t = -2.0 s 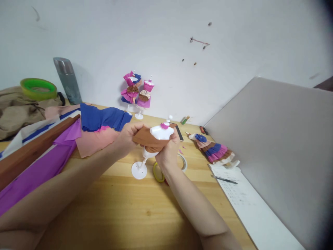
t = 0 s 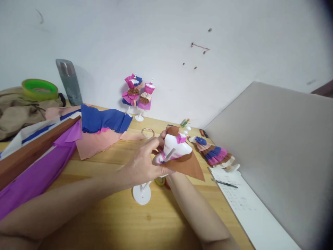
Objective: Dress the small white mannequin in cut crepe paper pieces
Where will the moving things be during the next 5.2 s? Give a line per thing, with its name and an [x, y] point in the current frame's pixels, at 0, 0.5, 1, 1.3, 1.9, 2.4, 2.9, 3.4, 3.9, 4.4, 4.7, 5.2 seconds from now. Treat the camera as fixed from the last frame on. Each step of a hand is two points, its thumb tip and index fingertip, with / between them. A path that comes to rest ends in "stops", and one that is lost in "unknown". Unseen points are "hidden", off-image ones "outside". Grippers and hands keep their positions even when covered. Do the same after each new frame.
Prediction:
small white mannequin on a stand: [160, 158] [145, 144] [144, 143] [143, 142] [143, 144] [144, 146] [144, 144] [145, 142] [146, 149] [143, 151] [141, 146] [140, 138]
brown crepe paper piece: hidden [162, 130] [159, 133] [163, 129] [166, 137] [163, 145] [163, 147] [163, 148] [166, 150] [166, 153] [164, 144] [164, 130]
left hand: [173, 167]/[169, 153] [152, 133]/[151, 130] [147, 133]/[147, 131] [147, 131]/[146, 130] [151, 133]/[154, 130] [152, 138]/[157, 139] [150, 139]/[157, 138] [152, 140]/[157, 140] [155, 141]/[161, 138] [158, 144]/[160, 144] [154, 136]/[156, 131] [147, 125]/[147, 125]

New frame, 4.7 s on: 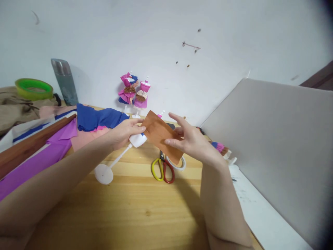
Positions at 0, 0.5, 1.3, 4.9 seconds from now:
small white mannequin on a stand: [138, 140] [137, 131] [139, 132] [150, 145]
brown crepe paper piece: [161, 136] [160, 122] [160, 118] [159, 127]
left hand: [150, 128]/[153, 124] [143, 118]/[144, 119] [140, 118]/[142, 120] [155, 136]/[156, 132]
right hand: [164, 139]/[167, 115] [174, 120]/[171, 118] [174, 115]/[173, 125] [168, 123]/[163, 130]

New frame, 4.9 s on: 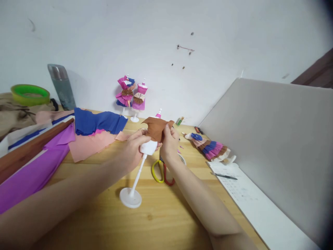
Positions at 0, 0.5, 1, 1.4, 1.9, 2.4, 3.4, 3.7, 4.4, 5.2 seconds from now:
small white mannequin on a stand: [148, 147] [142, 141] [140, 140] [139, 139] [142, 141] [144, 142] [146, 144] [142, 143] [136, 142] [137, 144]
brown crepe paper piece: [157, 128] [155, 126] [154, 126] [151, 124] [152, 126] [153, 125] [153, 128] [149, 129] [144, 129] [144, 130]
left hand: [154, 137]/[154, 134] [143, 131]/[145, 128] [142, 131]/[144, 129] [139, 128]/[144, 126] [145, 126]/[146, 128] [146, 125]/[150, 130] [145, 128]/[154, 139] [143, 131]/[148, 142] [134, 126]/[140, 145] [135, 126]/[140, 149]
right hand: [166, 124]/[161, 131] [160, 125]/[161, 133] [163, 124]/[162, 129] [159, 125]/[161, 134] [157, 126]/[158, 133] [157, 127]/[156, 130] [156, 126]/[155, 137] [149, 130]/[151, 139] [148, 132]/[152, 139] [148, 134]/[146, 137]

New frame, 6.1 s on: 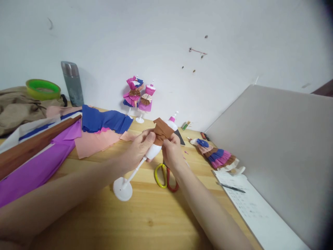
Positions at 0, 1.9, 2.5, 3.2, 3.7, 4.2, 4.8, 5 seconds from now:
small white mannequin on a stand: [153, 151] [160, 145] [141, 165] [138, 183] [140, 184] [142, 180] [143, 176] [142, 175]
brown crepe paper piece: [162, 132] [152, 128] [135, 162] [126, 178] [127, 173] [129, 178] [126, 187] [125, 186]
left hand: [157, 131]/[162, 139] [133, 117]/[133, 119] [130, 126]/[129, 131] [120, 164]/[131, 165] [130, 159]/[129, 160] [136, 159]/[136, 161] [131, 164]/[130, 168] [128, 164]/[127, 169]
right hand: [157, 140]/[157, 138] [156, 130]/[152, 135] [141, 169]/[139, 171] [137, 189]/[135, 170] [141, 192]/[135, 164] [144, 188]/[141, 157] [141, 183]/[141, 156] [140, 181]/[136, 157]

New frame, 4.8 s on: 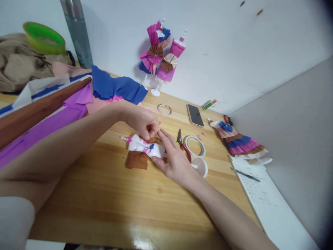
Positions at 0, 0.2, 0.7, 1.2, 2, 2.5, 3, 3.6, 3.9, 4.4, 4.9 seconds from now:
small white mannequin on a stand: [155, 150] [154, 149] [154, 149] [153, 150] [152, 150] [152, 149] [151, 150] [147, 146] [151, 145] [157, 146] [158, 147]
brown crepe paper piece: [138, 158] [137, 156] [137, 155] [137, 153] [138, 153] [137, 154] [138, 154] [137, 152] [142, 147] [148, 144] [149, 143]
left hand: [144, 136]/[144, 140] [142, 136]/[140, 141] [140, 141]/[141, 148] [136, 125]/[147, 132] [140, 139]/[147, 134] [139, 143]/[151, 137] [137, 143]/[145, 146] [139, 139]/[143, 143] [137, 141]/[147, 141] [140, 143]/[144, 141] [144, 141]/[141, 141]
right hand: [153, 156]/[155, 130] [152, 154]/[150, 130] [153, 153]/[147, 144] [152, 154]/[145, 145] [152, 153]/[146, 143] [151, 152]/[146, 143] [148, 155]/[147, 140] [137, 164]/[140, 147] [153, 146]/[152, 151] [156, 142]/[157, 148] [154, 146]/[155, 150]

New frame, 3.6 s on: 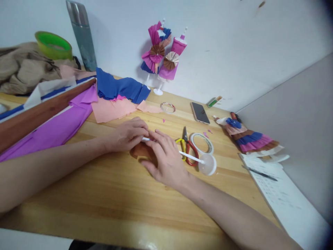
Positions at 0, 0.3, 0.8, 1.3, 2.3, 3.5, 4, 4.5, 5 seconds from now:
small white mannequin on a stand: [151, 142] [156, 141] [162, 142] [163, 142] [162, 142] [163, 143] [160, 145] [160, 145] [181, 129]
brown crepe paper piece: [142, 149] [147, 143] [152, 140] [153, 139] [151, 137] [149, 139] [149, 140] [151, 142] [169, 121]
left hand: [143, 135]/[148, 139] [141, 136]/[152, 137] [144, 140]/[148, 138] [148, 137]/[146, 138] [144, 132]/[150, 123] [144, 130]/[149, 130] [145, 131]/[151, 133] [148, 133]/[149, 139] [136, 111]/[141, 113]
right hand: [142, 160]/[145, 143] [158, 142]/[157, 147] [160, 138]/[162, 144] [159, 141]/[160, 145] [162, 138]/[157, 133] [159, 142]/[156, 131] [154, 148]/[152, 141] [152, 151]/[152, 142] [170, 132]/[173, 123]

